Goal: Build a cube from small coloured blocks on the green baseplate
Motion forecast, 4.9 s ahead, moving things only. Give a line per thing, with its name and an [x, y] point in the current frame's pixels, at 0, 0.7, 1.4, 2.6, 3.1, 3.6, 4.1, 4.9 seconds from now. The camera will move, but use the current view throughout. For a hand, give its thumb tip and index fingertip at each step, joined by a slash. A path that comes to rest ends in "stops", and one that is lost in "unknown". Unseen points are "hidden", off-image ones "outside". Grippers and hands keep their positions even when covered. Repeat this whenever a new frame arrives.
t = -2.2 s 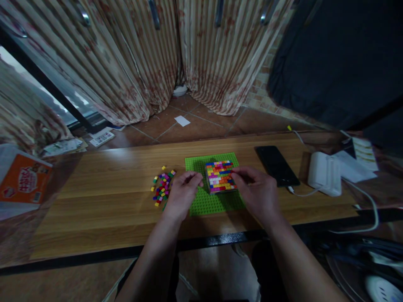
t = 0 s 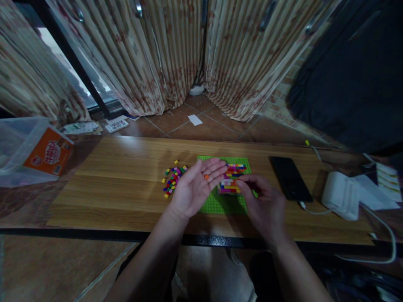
small orange block: [227, 184] [239, 182] [240, 182] hidden hidden hidden hidden hidden
small orange block: [207, 177] [201, 174] [199, 174] [213, 180] [231, 176] [243, 180] [243, 181] hidden
left hand: [202, 159]/[219, 161] [196, 156]/[212, 159] [195, 156]/[211, 159] [202, 158]/[226, 162] [203, 159]/[225, 161] [214, 171]/[216, 173] [218, 175]/[219, 176] [219, 176]/[220, 179]
right hand: [239, 182]/[237, 181] [244, 185]/[240, 184] [248, 184]/[244, 181] [240, 183]/[238, 178] [238, 181]/[234, 178] [247, 182]/[243, 180] [247, 182]/[242, 181] [248, 180]/[245, 178]

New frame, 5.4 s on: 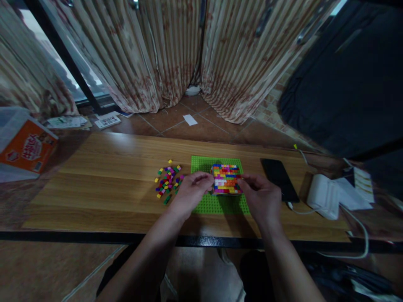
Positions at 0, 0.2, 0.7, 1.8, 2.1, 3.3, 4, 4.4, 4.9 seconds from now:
left hand: [216, 179]/[217, 180] [216, 179]/[217, 181] [183, 169]/[185, 169] [157, 195]/[163, 193] [155, 193]/[163, 193] [159, 197]/[164, 195] [158, 177]/[166, 176] [162, 177]/[167, 178] [163, 170]/[164, 172]
right hand: [239, 178]/[239, 178] [238, 178]/[239, 178] [242, 179]/[243, 177] [185, 201]/[183, 195] [188, 194]/[185, 192] [185, 190]/[182, 190] [178, 187]/[178, 191] [184, 182]/[186, 178] [183, 181]/[184, 180]

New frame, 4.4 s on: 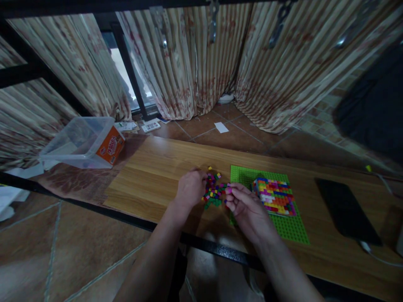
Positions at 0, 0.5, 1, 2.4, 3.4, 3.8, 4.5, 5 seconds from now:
handful of small pink blocks: hidden hidden [196, 169] [200, 179] [205, 183] [190, 177] [190, 178] [195, 178]
left hand: [203, 181]/[207, 183] [207, 174]/[209, 177] [196, 169]/[197, 169] [202, 170]/[205, 167] [200, 172]/[206, 173] [187, 168]/[192, 167] [189, 167]/[193, 167] [196, 169]/[198, 170]
right hand: [232, 190]/[231, 186] [227, 189]/[225, 187] [223, 193]/[221, 194] [228, 181]/[222, 179] [215, 185]/[213, 187] [218, 178]/[211, 175] [217, 182]/[213, 180] [214, 181]/[213, 183]

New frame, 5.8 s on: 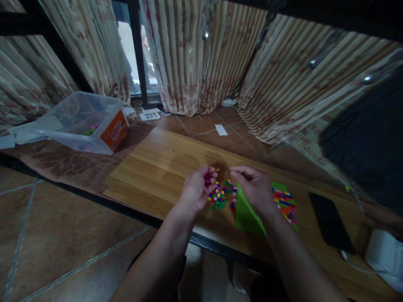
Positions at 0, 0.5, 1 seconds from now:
left hand: [209, 168]/[214, 172] [208, 167]/[213, 171] [230, 175]/[232, 185]
right hand: [231, 174]/[227, 173] [231, 190]/[226, 193] [234, 177]/[231, 179]

